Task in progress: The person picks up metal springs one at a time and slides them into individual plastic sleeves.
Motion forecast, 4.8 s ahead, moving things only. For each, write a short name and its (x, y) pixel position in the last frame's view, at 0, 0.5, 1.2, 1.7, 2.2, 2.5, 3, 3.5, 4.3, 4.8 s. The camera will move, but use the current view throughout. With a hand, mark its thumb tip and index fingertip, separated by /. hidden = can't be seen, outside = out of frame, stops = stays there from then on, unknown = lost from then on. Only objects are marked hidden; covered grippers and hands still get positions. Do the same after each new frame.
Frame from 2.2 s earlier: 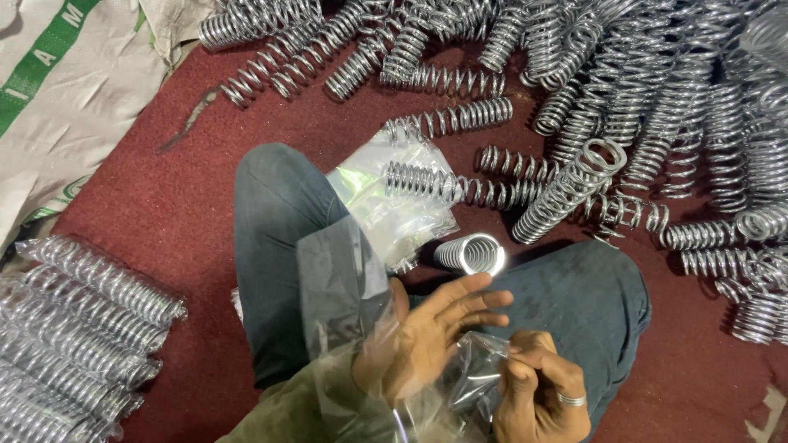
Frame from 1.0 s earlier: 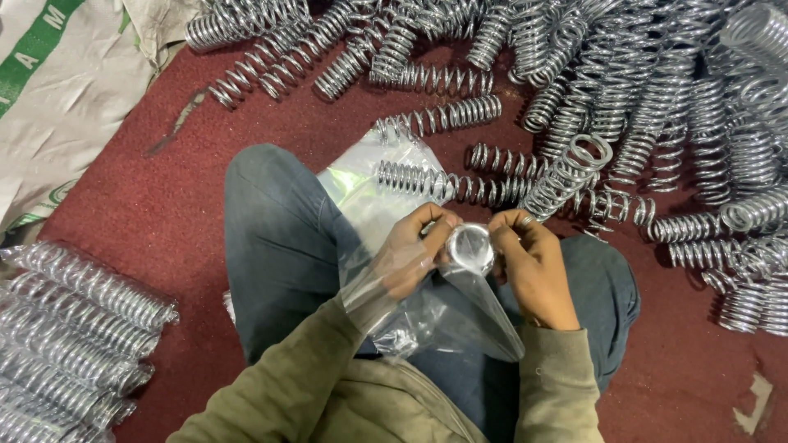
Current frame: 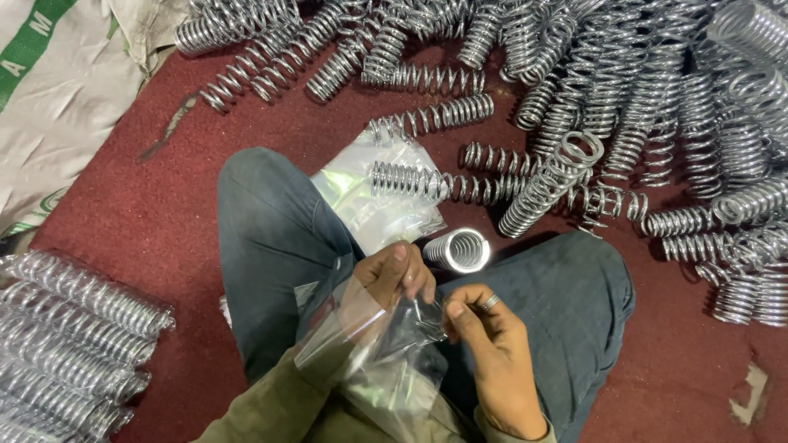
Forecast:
chrome coil spring: (457, 251) (457, 251) (461, 236) (454, 237) (489, 203) (447, 240) (456, 247) (432, 280) (405, 257) (131, 223)
clear plastic sleeve: (382, 345) (420, 302) (437, 258) (443, 242) (493, 199) (449, 237) (460, 251) (430, 279) (406, 258) (131, 223)
left hand: (402, 248)/(410, 285) (452, 229)/(455, 241) (420, 234)/(422, 231) (418, 236)/(415, 218) (462, 253)/(439, 236) (454, 265)/(437, 226) (442, 269)/(458, 227) (461, 281)/(468, 281) (402, 267)/(375, 233) (180, 248)/(119, 225)
right hand: (455, 302)/(449, 316) (500, 226)/(493, 237) (459, 226)/(457, 226) (448, 228)/(457, 205) (437, 271)/(455, 245) (437, 278)/(469, 239) (503, 254)/(495, 242) (441, 290)/(447, 290) (449, 313)/(451, 280) (443, 310)/(437, 284)

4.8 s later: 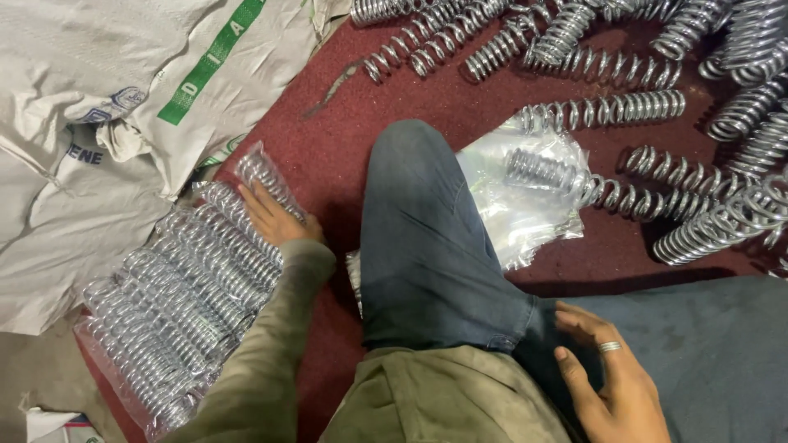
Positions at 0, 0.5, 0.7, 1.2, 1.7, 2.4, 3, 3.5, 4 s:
chrome coil spring: (271, 188) (264, 231) stops
clear plastic sleeve: (271, 188) (264, 231) stops
chrome coil spring: (729, 219) (729, 219) (766, 228) (706, 269) (610, 282) (606, 299) stops
clear plastic sleeve: hidden hidden hidden hidden (537, 213) (435, 312) (541, 390) (544, 419) outside
left hand: (302, 217)/(260, 187) (356, 212)/(341, 185) (454, 200)/(449, 170) (496, 169)/(489, 163) (508, 199)/(506, 212) (443, 287)/(409, 272) (515, 316)/(525, 305) (413, 346)/(458, 382) (599, 436)/(594, 430)
right hand: (562, 353)/(558, 320) (627, 252)/(653, 249) (653, 257)/(689, 244) (662, 263)/(738, 249) (569, 285)/(641, 261) (516, 430)/(530, 415) (587, 379)/(618, 362) (667, 391)/(681, 391) (651, 432)/(651, 422)

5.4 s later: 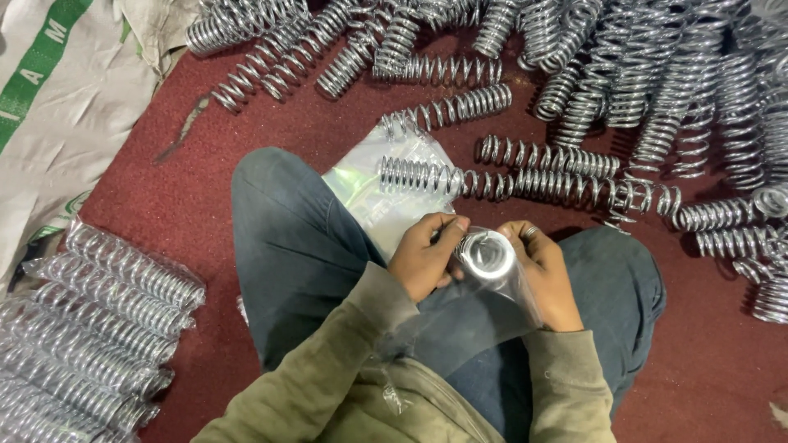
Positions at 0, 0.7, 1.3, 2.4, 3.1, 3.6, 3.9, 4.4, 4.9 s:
chrome coil spring: (481, 252) (481, 252) (481, 252) (528, 242) (535, 250) (568, 260) (498, 298) (476, 292) (479, 301)
clear plastic sleeve: (462, 314) (480, 328) (469, 304) (532, 241) (539, 253) (585, 266) (500, 304) (475, 293) (478, 301)
left hand: (461, 226)/(467, 231) (470, 288)/(469, 285) (450, 283)/(440, 272) (505, 275)/(486, 240) (523, 239)/(513, 219) (566, 231)/(567, 229) (504, 342)/(530, 267) (536, 314)/(523, 310) (524, 336)/(522, 299)
right hand: (506, 226)/(491, 242) (492, 213)/(495, 230) (473, 242)/(475, 246) (455, 297)/(526, 262) (576, 251)/(573, 242) (620, 274)/(642, 276) (545, 286)/(529, 278) (515, 314)/(540, 301) (525, 310)/(509, 280)

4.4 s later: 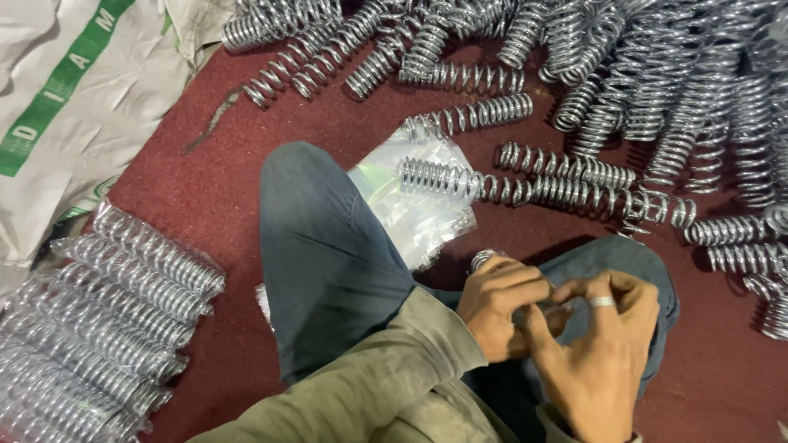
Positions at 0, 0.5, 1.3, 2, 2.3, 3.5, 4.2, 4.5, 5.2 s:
chrome coil spring: (505, 283) (505, 293) (194, 228) (178, 224) stops
clear plastic sleeve: (505, 283) (504, 294) (194, 228) (178, 224) stops
chrome coil spring: (468, 182) (468, 182) (468, 182) (468, 182) (447, 163) (496, 206) (483, 209) stops
clear plastic sleeve: hidden hidden hidden hidden hidden (396, 146) (459, 312) (439, 340) (430, 287)
left hand: (558, 310)/(544, 306) (543, 332)/(543, 295) (166, 249)/(216, 219) (286, 205)/(270, 176) (386, 143)/(368, 133) (353, 124)/(355, 118) (446, 261)/(470, 259) (471, 300)/(478, 304) (467, 213)/(471, 230)
right hand: (536, 311)/(560, 298) (544, 308)/(526, 280) (491, 291)/(498, 264) (506, 195)/(526, 199) (498, 173)/(510, 185) (479, 207)/(503, 209) (544, 241)/(537, 245) (519, 274)/(518, 285) (510, 234)/(511, 239)

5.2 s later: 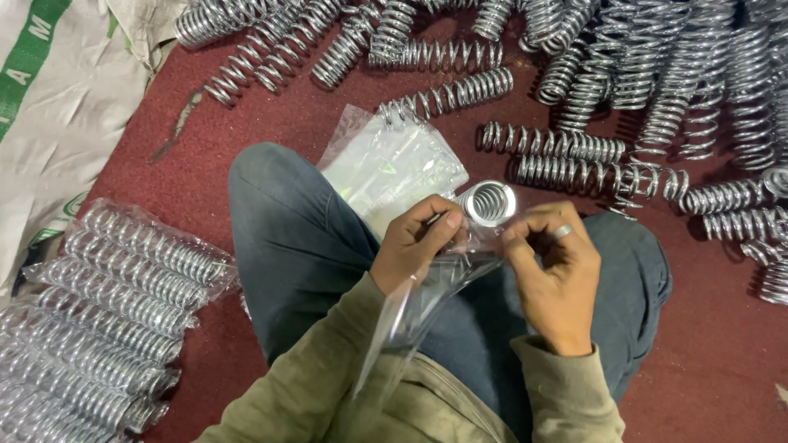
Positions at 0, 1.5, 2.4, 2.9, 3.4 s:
chrome coil spring: (483, 207) (478, 211) (473, 221) (508, 254) (488, 293)
clear plastic sleeve: (425, 295) (479, 212) (474, 217) (514, 250) (489, 290)
left hand: (460, 213)/(466, 229) (440, 218)/(433, 213) (479, 262)/(451, 214) (486, 280)/(504, 223) (525, 297)/(524, 286)
right hand: (508, 231)/(510, 237) (484, 220)/(503, 202) (437, 289)/(490, 233) (558, 242)/(551, 231) (483, 313)/(489, 297)

